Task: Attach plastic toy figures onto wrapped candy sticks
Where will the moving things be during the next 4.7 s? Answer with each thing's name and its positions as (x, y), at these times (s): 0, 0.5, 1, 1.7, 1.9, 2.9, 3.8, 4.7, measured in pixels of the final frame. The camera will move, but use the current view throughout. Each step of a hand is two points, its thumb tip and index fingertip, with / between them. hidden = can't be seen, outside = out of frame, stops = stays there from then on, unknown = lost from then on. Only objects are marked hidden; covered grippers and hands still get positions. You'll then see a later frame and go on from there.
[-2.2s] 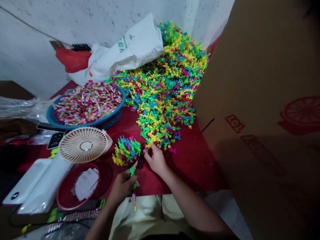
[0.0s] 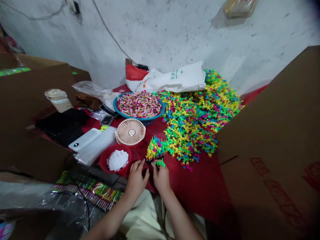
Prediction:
handful of wrapped candy sticks: hidden hidden hidden hidden hidden (181, 88) (212, 174) (206, 172)
left hand: (146, 169)/(145, 159) (146, 166)/(147, 158) (149, 165)/(147, 158) (151, 109)/(148, 98) unknown
right hand: (154, 163)/(152, 162) (154, 164)/(152, 163) (153, 162)/(152, 163) (169, 170)/(167, 172) (170, 168)/(168, 172) (177, 166)/(174, 168) (218, 184)/(217, 179) (202, 187)/(203, 188)

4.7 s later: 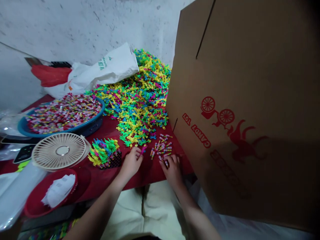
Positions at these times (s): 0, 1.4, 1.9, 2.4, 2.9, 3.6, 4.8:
magenta toy figure: (143, 151) (125, 193) (125, 202) (139, 168) (134, 167) stops
green toy figure: hidden hidden hidden hidden hidden (133, 147) (150, 181)
wrapped candy stick: (166, 163) (156, 186) (153, 193) (148, 169) (145, 173) stops
wrapped candy stick: hidden hidden hidden hidden (162, 161) (167, 158) (164, 177)
left hand: (142, 155)/(142, 153) (143, 189)/(145, 186) (147, 200)/(148, 200) (135, 158)/(131, 151) (133, 145)/(133, 138) (140, 145)/(136, 145) (147, 182)/(152, 184)
right hand: (161, 161)/(163, 161) (153, 188)/(150, 184) (154, 194)/(150, 200) (148, 165)/(145, 168) (156, 160)/(160, 159) (166, 157)/(167, 153) (164, 176)/(164, 177)

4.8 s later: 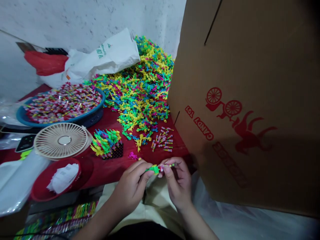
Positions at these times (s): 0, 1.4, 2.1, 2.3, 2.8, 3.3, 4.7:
green toy figure: (153, 170) (150, 153) (141, 151) stops
yellow toy figure: (139, 141) (139, 141) (140, 138) (137, 139) (143, 142) (144, 147) (148, 148)
wrapped candy stick: (167, 167) (168, 156) (155, 164) stops
wrapped candy stick: hidden hidden (169, 150) (168, 149) (164, 156) (163, 156) (168, 158)
left hand: (151, 171)/(156, 173) (146, 158)/(147, 145) (139, 146)/(134, 139) (141, 149)/(137, 143) (151, 147)/(145, 144) (153, 152)/(149, 149) (157, 155)/(150, 150)
right hand: (167, 166)/(168, 166) (165, 155)/(166, 157) (168, 149)/(169, 151) (167, 149)/(169, 152) (161, 157)/(164, 157) (162, 161)/(163, 161) (165, 163)/(165, 162)

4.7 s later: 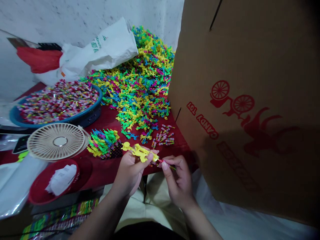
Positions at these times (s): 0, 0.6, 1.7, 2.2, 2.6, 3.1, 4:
yellow toy figure: (145, 152) (145, 153) (144, 150) (138, 151) stops
yellow toy figure: (133, 151) (133, 152) (134, 150) (125, 160) (128, 161) (131, 162) (148, 169)
wrapped candy stick: (167, 165) (167, 165) (160, 158) (149, 156) stops
wrapped candy stick: hidden hidden hidden hidden (170, 146) (155, 165) (164, 166)
left hand: (156, 158)/(149, 152) (157, 157)/(151, 154) (140, 151)/(136, 151) (137, 160)/(132, 159) (141, 163)/(138, 162) (144, 164)/(142, 160) (150, 174)/(154, 180)
right hand: (165, 166)/(165, 165) (165, 166)/(164, 165) (161, 156)/(160, 160) (151, 153)/(148, 153) (167, 145)/(169, 144) (153, 166)/(150, 165) (161, 167)/(159, 164)

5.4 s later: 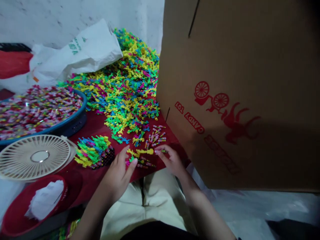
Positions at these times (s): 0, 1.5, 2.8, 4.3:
yellow toy figure: (142, 152) (134, 153) (134, 153) hidden
yellow toy figure: hidden (144, 172) (147, 180) (135, 154)
wrapped candy stick: hidden (150, 162) (158, 171) hidden
left hand: (134, 160)/(131, 150) (144, 165)/(138, 165) (145, 177)/(149, 176) (129, 141)/(131, 136)
right hand: (157, 152)/(155, 152) (149, 162)/(145, 162) (158, 172)/(155, 173) (149, 146)/(147, 146)

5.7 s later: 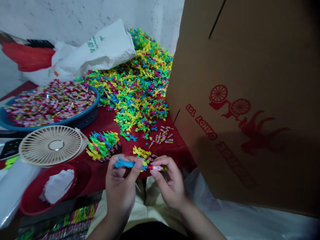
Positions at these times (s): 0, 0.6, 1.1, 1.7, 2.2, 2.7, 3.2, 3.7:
blue toy figure: (128, 164) (128, 164) (132, 164) (143, 146) (143, 150) stops
blue toy figure: hidden hidden hidden hidden hidden (128, 146) (127, 168) (128, 178)
wrapped candy stick: (157, 168) (157, 167) (152, 168) (157, 150) hidden hidden hidden hidden
wrapped candy stick: hidden hidden hidden hidden (151, 144) (158, 146) (154, 159) (157, 166)
left hand: (141, 161)/(126, 162) (141, 163)/(127, 164) (146, 162)/(133, 163) (143, 147)/(137, 136) (130, 136)/(136, 138) (137, 142)/(135, 143) (141, 167)/(139, 167) (143, 177)/(142, 176)
right hand: (153, 171)/(152, 167) (153, 169)/(152, 166) (155, 164)/(152, 177) (160, 144)/(158, 151) (155, 145)/(152, 143) (157, 145)/(157, 142) (161, 160)/(153, 156) (164, 165)/(154, 163)

